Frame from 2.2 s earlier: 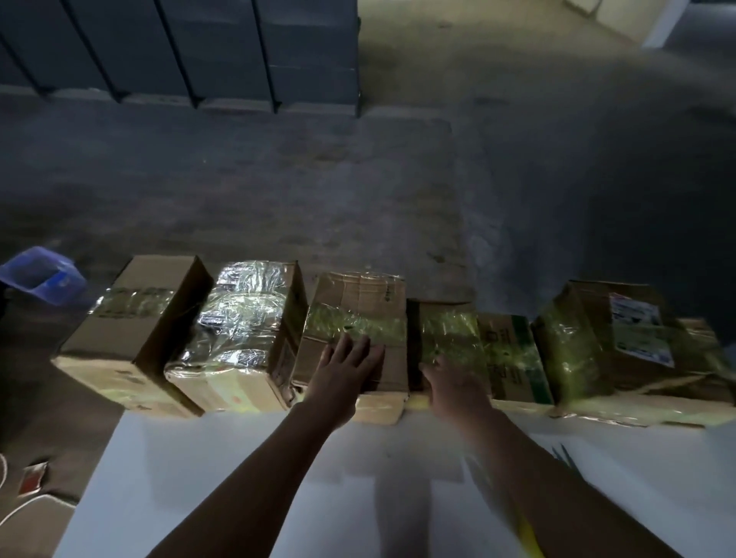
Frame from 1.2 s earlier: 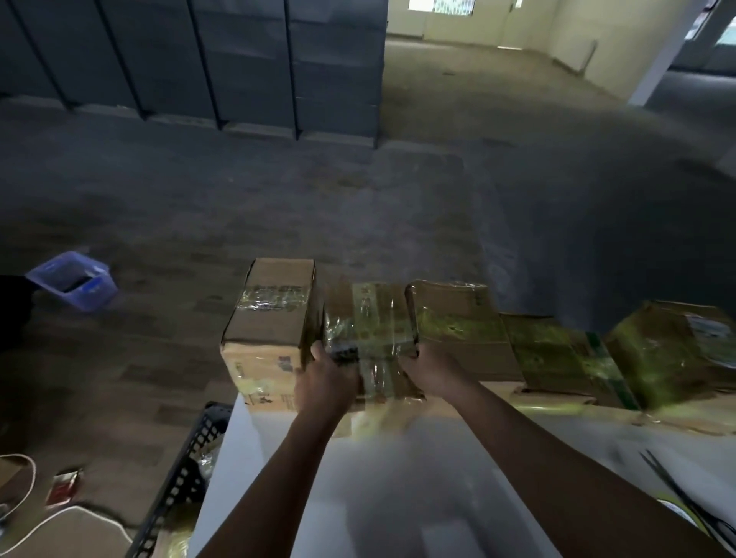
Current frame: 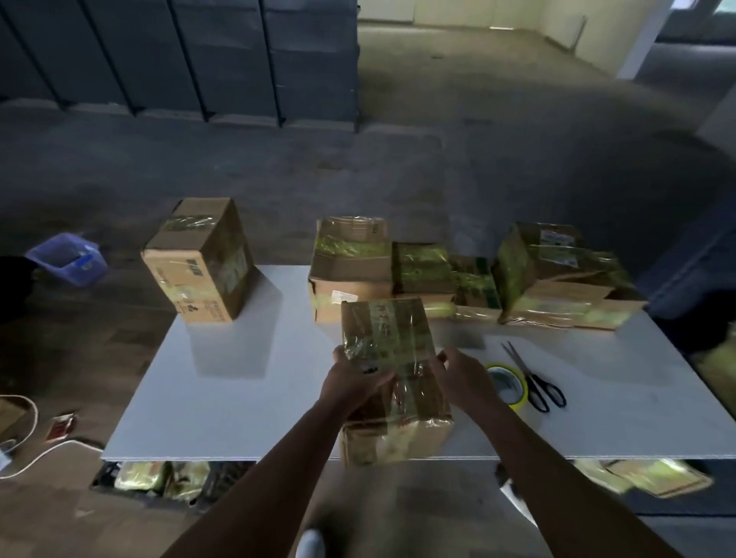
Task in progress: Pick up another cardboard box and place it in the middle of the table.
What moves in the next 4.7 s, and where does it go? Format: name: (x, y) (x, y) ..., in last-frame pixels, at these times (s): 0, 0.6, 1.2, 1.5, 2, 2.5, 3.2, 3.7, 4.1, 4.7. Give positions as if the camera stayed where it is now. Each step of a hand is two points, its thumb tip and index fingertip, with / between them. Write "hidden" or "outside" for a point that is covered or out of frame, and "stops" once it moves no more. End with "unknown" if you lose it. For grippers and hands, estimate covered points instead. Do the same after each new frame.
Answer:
taped cardboard box with black Chinese characters: (393, 377) (392, 349) (363, 347) (363, 348) (406, 341) (391, 346) (393, 353) (403, 352) (391, 353) (384, 355)
left hand: (394, 368)/(350, 350) (372, 343)/(371, 343) (343, 327)/(329, 339) (342, 329)/(323, 332) (373, 336)/(372, 348) (373, 315)/(363, 330) (371, 323)/(352, 335) (364, 329)/(348, 318) (370, 321)/(358, 345) (362, 338)/(357, 347)
right hand: (431, 351)/(440, 364) (417, 324)/(425, 314) (378, 334)/(392, 347) (384, 335)/(394, 349) (418, 314)/(438, 321) (404, 332)/(432, 309) (416, 327)/(417, 334) (423, 314)/(426, 320) (403, 341)/(424, 334) (397, 333)/(445, 322)

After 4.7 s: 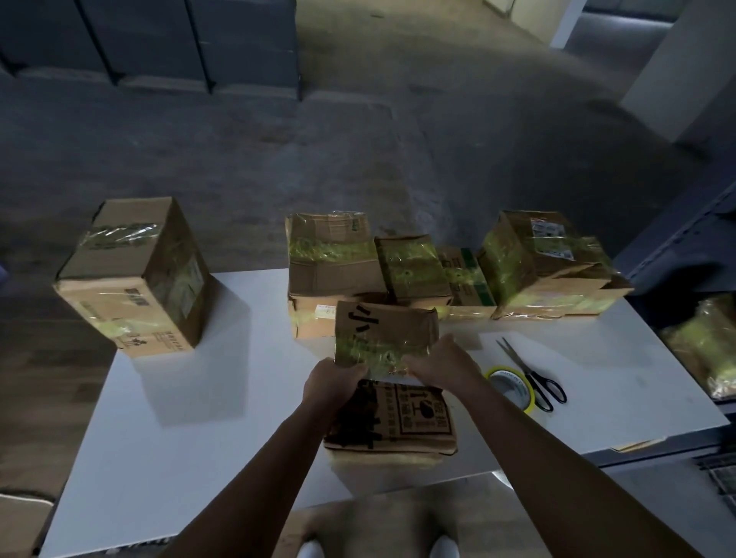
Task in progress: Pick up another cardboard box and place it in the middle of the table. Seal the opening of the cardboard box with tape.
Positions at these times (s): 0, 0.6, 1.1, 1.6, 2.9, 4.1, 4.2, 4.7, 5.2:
taped cardboard box with black Chinese characters: (389, 380) (414, 378) (411, 374) (413, 373) (408, 383) stops
roll of yellow packing tape: (509, 391) (509, 391) (525, 392) (515, 375) (428, 329) (448, 329) (448, 324) (428, 331) (398, 341)
left hand: (364, 366)/(358, 375) (393, 365)/(375, 327) (419, 376)/(411, 358) (415, 375)/(417, 366) (384, 315)/(390, 315) (365, 327)/(372, 337) (361, 327)/(369, 336) (350, 334)/(347, 343) (340, 351)/(338, 360)
right hand: (402, 353)/(449, 332) (443, 342)/(452, 348) (509, 367)/(500, 364) (513, 367)/(514, 364) (438, 307)/(427, 311) (433, 297)/(436, 316) (432, 297)/(438, 318) (401, 305)/(426, 325) (374, 317)/(406, 330)

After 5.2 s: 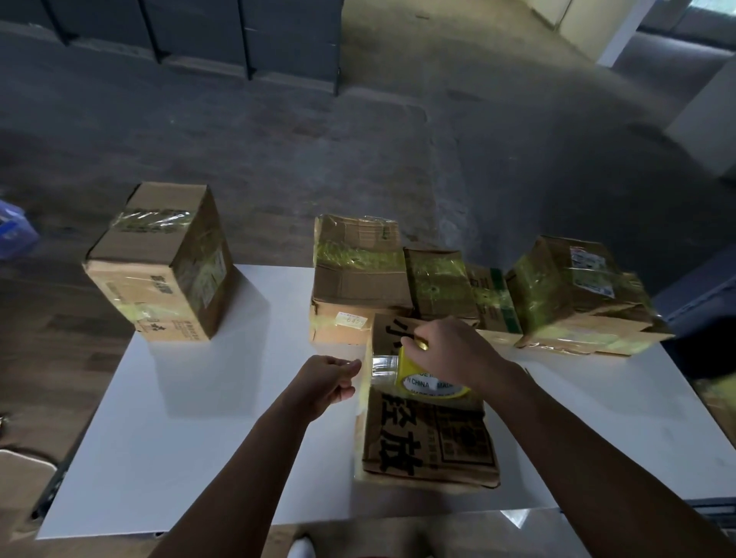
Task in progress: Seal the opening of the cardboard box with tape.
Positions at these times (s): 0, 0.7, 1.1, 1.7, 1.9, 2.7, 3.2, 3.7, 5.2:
taped cardboard box with black Chinese characters: (425, 405) (422, 406) (430, 406) (429, 406) (440, 407) (440, 401) (439, 407) (434, 403) (440, 412)
roll of yellow packing tape: (432, 373) (429, 373) (433, 375) (480, 382) (477, 383) (521, 389) (523, 401) (520, 403) (444, 353)
left hand: (359, 364)/(356, 373) (375, 381)/(379, 399) (386, 355)/(372, 362) (379, 359)/(366, 355) (424, 389)/(418, 347) (453, 409)/(422, 350) (448, 417)/(445, 373) (493, 430)/(477, 374) (406, 395)/(387, 341)
right hand: (402, 337)/(434, 355) (408, 339)/(434, 359) (406, 339)/(434, 360) (456, 346)/(490, 367) (453, 342)/(481, 364) (494, 355)/(536, 373) (497, 361)/(529, 385) (512, 375)/(527, 399) (445, 330)/(444, 340)

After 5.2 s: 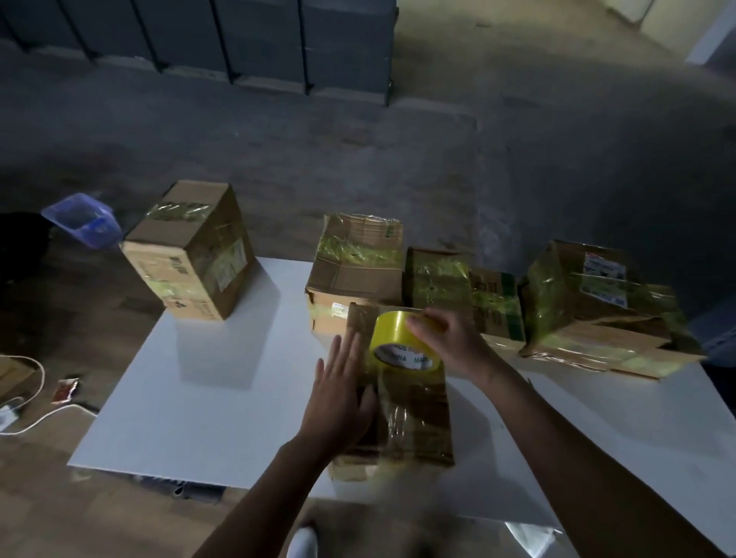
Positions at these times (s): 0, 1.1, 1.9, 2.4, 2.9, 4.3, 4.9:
taped cardboard box with black Chinese characters: (393, 397) (404, 392) (393, 386) (365, 384) (385, 395) (413, 411) (415, 409)
roll of yellow packing tape: (405, 342) (499, 363) (480, 402) (457, 374) (397, 343) (442, 375) (499, 400)
left hand: (371, 381)/(358, 328) (426, 386)/(413, 333) (452, 401)/(425, 343) (408, 373)/(388, 333) (341, 370)/(350, 337) (399, 404)/(391, 350) (410, 399)/(400, 348)
right hand: (403, 318)/(410, 331) (479, 328)/(511, 354) (461, 365)/(471, 370) (445, 339)/(469, 367) (385, 304)/(393, 321) (429, 333)/(453, 359) (475, 357)/(513, 378)

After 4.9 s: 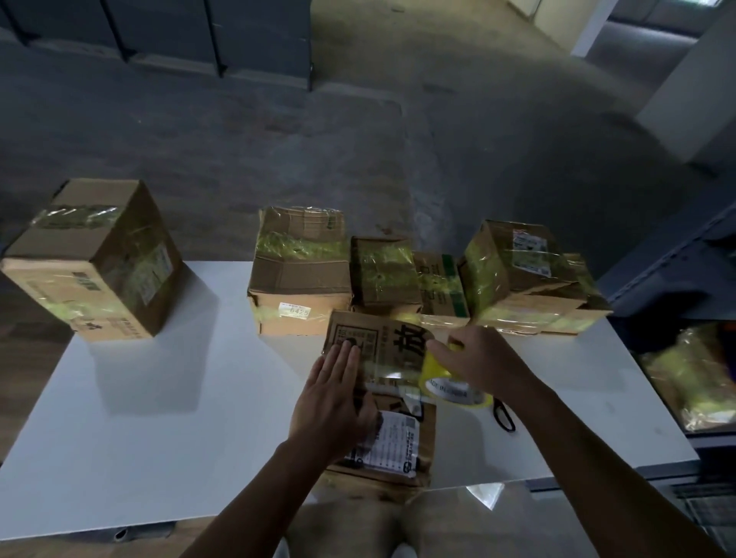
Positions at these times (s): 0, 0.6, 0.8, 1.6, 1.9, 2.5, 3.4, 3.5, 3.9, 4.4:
taped cardboard box with black Chinese characters: (377, 400) (371, 401) (370, 397) (366, 397) (355, 397) (345, 391) (328, 387) stops
roll of yellow packing tape: (455, 379) (450, 377) (489, 399) (452, 414) (443, 395) (356, 344) (383, 350) (388, 350) (387, 352) (427, 379)
left hand: (371, 391)/(355, 342) (430, 400)/(391, 339) (430, 403)/(391, 341) (419, 423)/(413, 367) (396, 412)/(398, 351) (314, 404)/(301, 337) (349, 384)/(330, 327) (361, 386)/(339, 329) (358, 390)/(333, 337) (363, 396)/(331, 339)
right hand: (429, 342)/(466, 356) (445, 346)/(467, 372) (461, 366)/(488, 388) (431, 382)/(446, 400) (429, 362)/(447, 384) (362, 318)/(364, 332) (359, 316)/(390, 337) (364, 318)/(392, 338) (373, 322)/(399, 342) (403, 353)/(427, 372)

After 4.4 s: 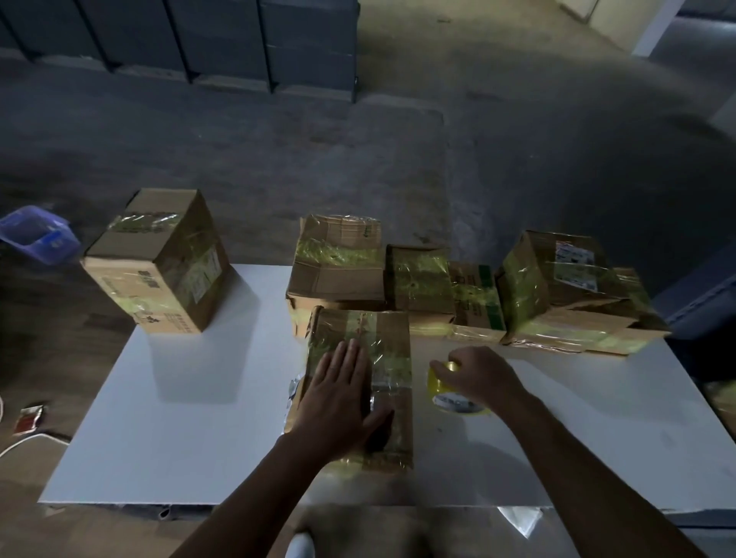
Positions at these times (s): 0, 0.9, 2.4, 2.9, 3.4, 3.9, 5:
taped cardboard box with black Chinese characters: (354, 387) (349, 386) (399, 402) (398, 397) (397, 400) (397, 397) (402, 390)
roll of yellow packing tape: (457, 389) (428, 374) (443, 372) (482, 383) (511, 403) (484, 423) (491, 430)
left hand: (391, 401)/(361, 342) (384, 384)/(360, 336) (422, 416)/(405, 358) (438, 413)/(423, 355) (449, 425)/(428, 369) (465, 432)/(433, 369) (452, 414)/(466, 366)
right hand: (433, 361)/(457, 382) (415, 340)/(433, 366) (429, 342)/(441, 357) (456, 349)/(489, 372) (488, 369)/(524, 398) (471, 395)/(481, 411) (541, 428)/(554, 414)

